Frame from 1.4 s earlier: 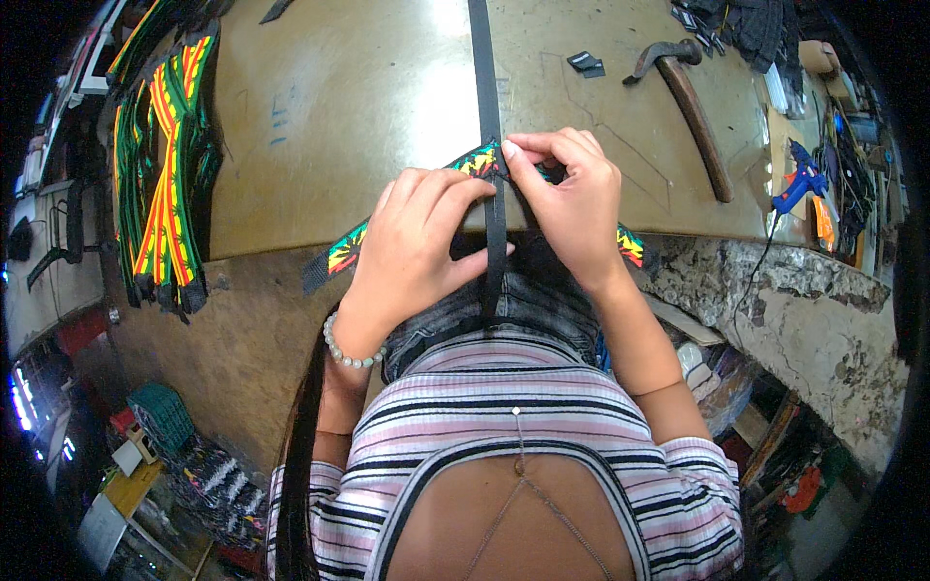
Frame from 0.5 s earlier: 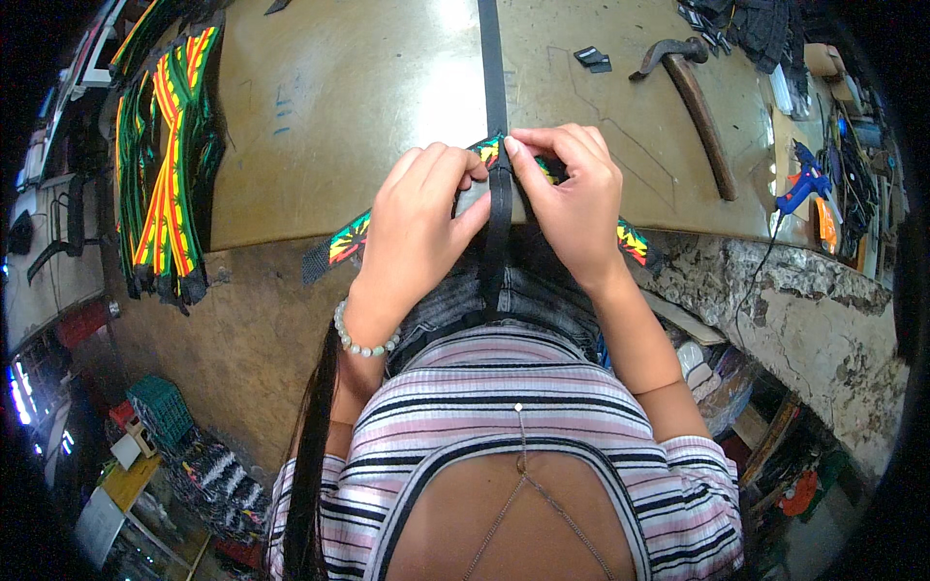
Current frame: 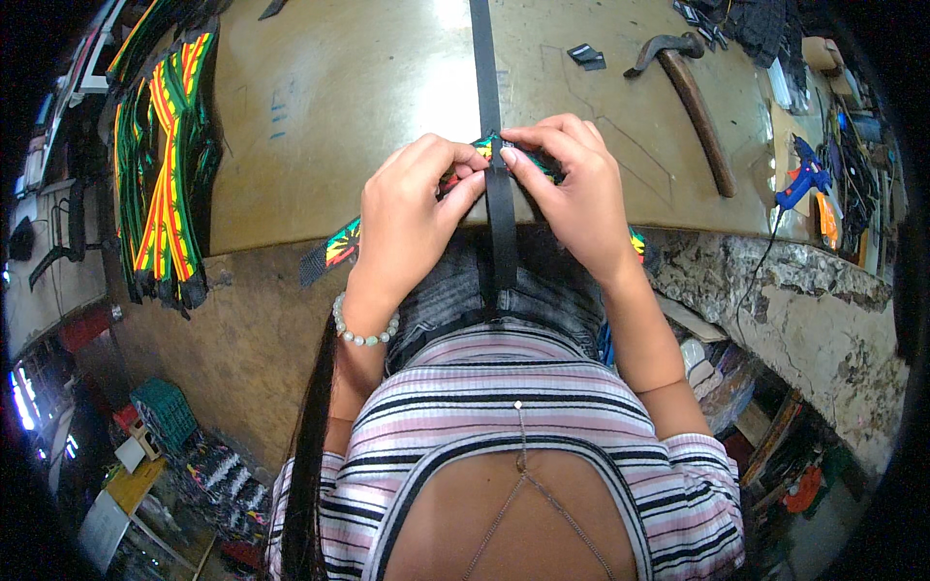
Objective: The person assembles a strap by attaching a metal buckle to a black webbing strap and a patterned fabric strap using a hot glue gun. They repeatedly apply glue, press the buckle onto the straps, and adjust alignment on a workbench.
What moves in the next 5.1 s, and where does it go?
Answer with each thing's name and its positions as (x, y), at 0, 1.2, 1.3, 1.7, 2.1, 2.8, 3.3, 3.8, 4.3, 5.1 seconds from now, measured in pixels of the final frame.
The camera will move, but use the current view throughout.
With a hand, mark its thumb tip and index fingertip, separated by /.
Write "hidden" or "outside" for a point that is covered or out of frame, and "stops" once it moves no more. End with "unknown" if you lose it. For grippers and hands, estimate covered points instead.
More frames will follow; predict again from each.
patterned V-strap with black webbing: (491, 153) (495, 155) (495, 156) (495, 152) (494, 152) (495, 154) (495, 152) (501, 149) (512, 144) (493, 138)
wooden-handled hammer: (689, 97) (689, 97) (689, 97) (689, 97) (689, 97) (690, 94) (594, 154) (705, 119) (716, 119) (716, 119)
left hand: (471, 179)/(471, 164) (489, 159)/(492, 124) (489, 159)/(491, 124) (485, 163)/(489, 131) (486, 163)/(489, 130) (472, 151)/(465, 114) (445, 183)/(439, 163) (464, 177)/(446, 167) (483, 181)/(474, 157) (473, 137)/(470, 126)
right hand: (512, 155)/(510, 134) (541, 164)/(520, 138) (544, 169)/(519, 142) (557, 190)/(513, 156) (551, 195)/(514, 159) (679, 94)/(701, 84) (575, 194)/(604, 191) (699, 128)/(716, 120) (498, 172)/(488, 175) (505, 176)/(494, 144)

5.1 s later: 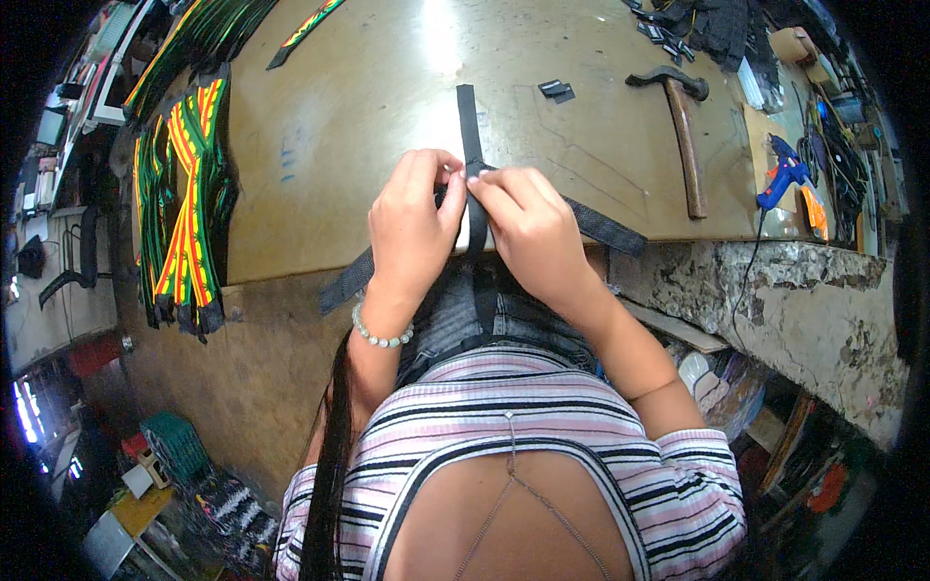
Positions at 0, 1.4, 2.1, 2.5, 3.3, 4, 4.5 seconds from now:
blue hot glue gun: (785, 171) (781, 128) (570, 127) (571, 198) (776, 161) stops
black and white printed label: hidden hidden hidden hidden (441, 206) (494, 185) (509, 209)
left hand: (458, 175)/(455, 164) (458, 200)/(458, 183) (464, 184)/(464, 173) (462, 185)/(464, 172) (380, 147)/(398, 94) (423, 186)/(411, 123) (346, 160)/(356, 131)
right hand: (488, 207)/(476, 179) (764, 125)/(768, 130) (567, 146)/(584, 108) (572, 221)/(580, 176) (472, 217)/(467, 207) (524, 184)/(516, 180) (546, 207)/(533, 201)

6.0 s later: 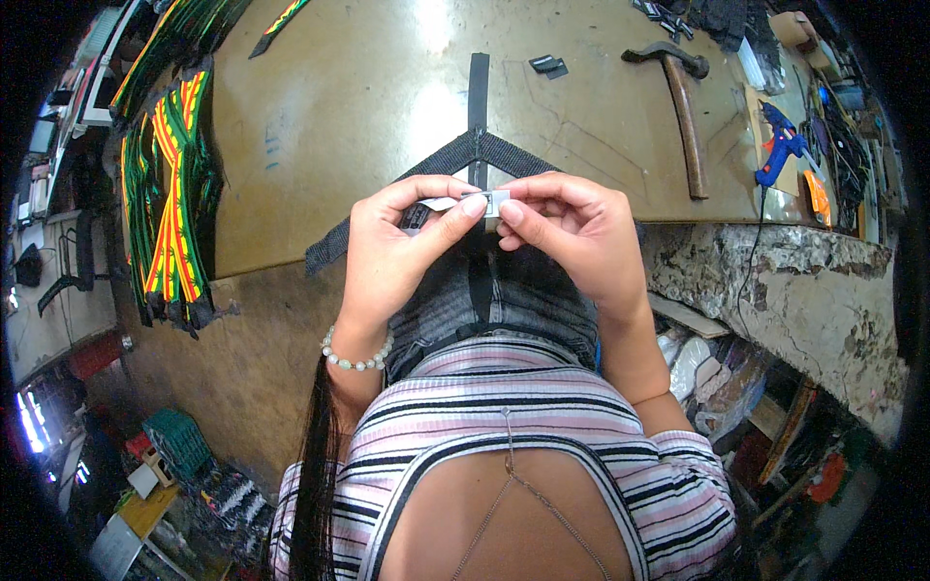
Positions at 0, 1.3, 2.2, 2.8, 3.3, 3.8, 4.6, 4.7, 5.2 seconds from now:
patterned V-strap with black webbing: (478, 145) (480, 148) (484, 147) (483, 144) (478, 147) (477, 143) outside outside hidden
wooden-handled hammer: (683, 109) (683, 109) (683, 109) (683, 109) (665, 95) (532, 140) (685, 126) stops
black and white printed label: (487, 203) (472, 143) (462, 151) (458, 151) (455, 150) (455, 150) outside outside hidden
bunch of printed labels: (424, 211) (431, 162) (438, 165) (420, 149) (404, 134) (382, 143) (331, 167) (367, 156) (609, 277)
left hand: (475, 207)/(469, 196) (458, 156)/(450, 150) (462, 155)/(456, 144) (479, 155)/(480, 130) (416, 143)/(410, 103) (437, 146)/(433, 111) (420, 191)/(403, 129) (450, 235)/(454, 165) unknown
right hand: (505, 209)/(496, 191) (503, 167)/(521, 161) (492, 116)/(487, 105) (534, 15)/outside (637, 110)/(635, 137) (547, 168)/(570, 179) outside outside (773, 29)/(784, 41)

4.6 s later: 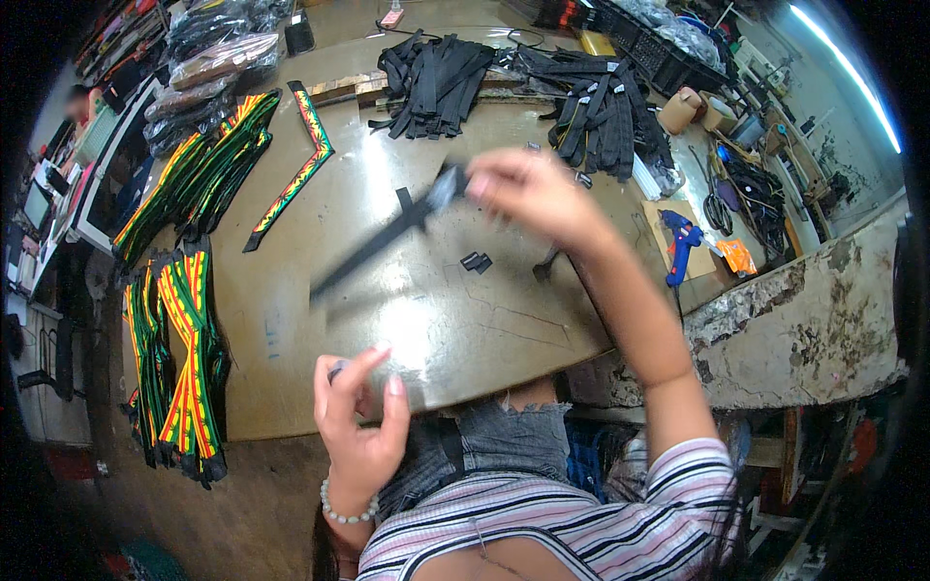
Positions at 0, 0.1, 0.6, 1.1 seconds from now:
patterned V-strap with black webbing: (429, 203) (508, 82) hidden hidden
black and white printed label: (445, 189) (515, 74) hidden hidden
bunch of printed labels: (337, 372) (366, 371) (488, 433) (598, 346)
left hand: (399, 385)/(383, 347) (424, 415)/(421, 378) (533, 522)/outside (606, 406)/(593, 396)
right hand: (477, 192)/(468, 179) (544, 85)/(536, 75) (665, 119)/(677, 125) (652, 131)/(666, 133)

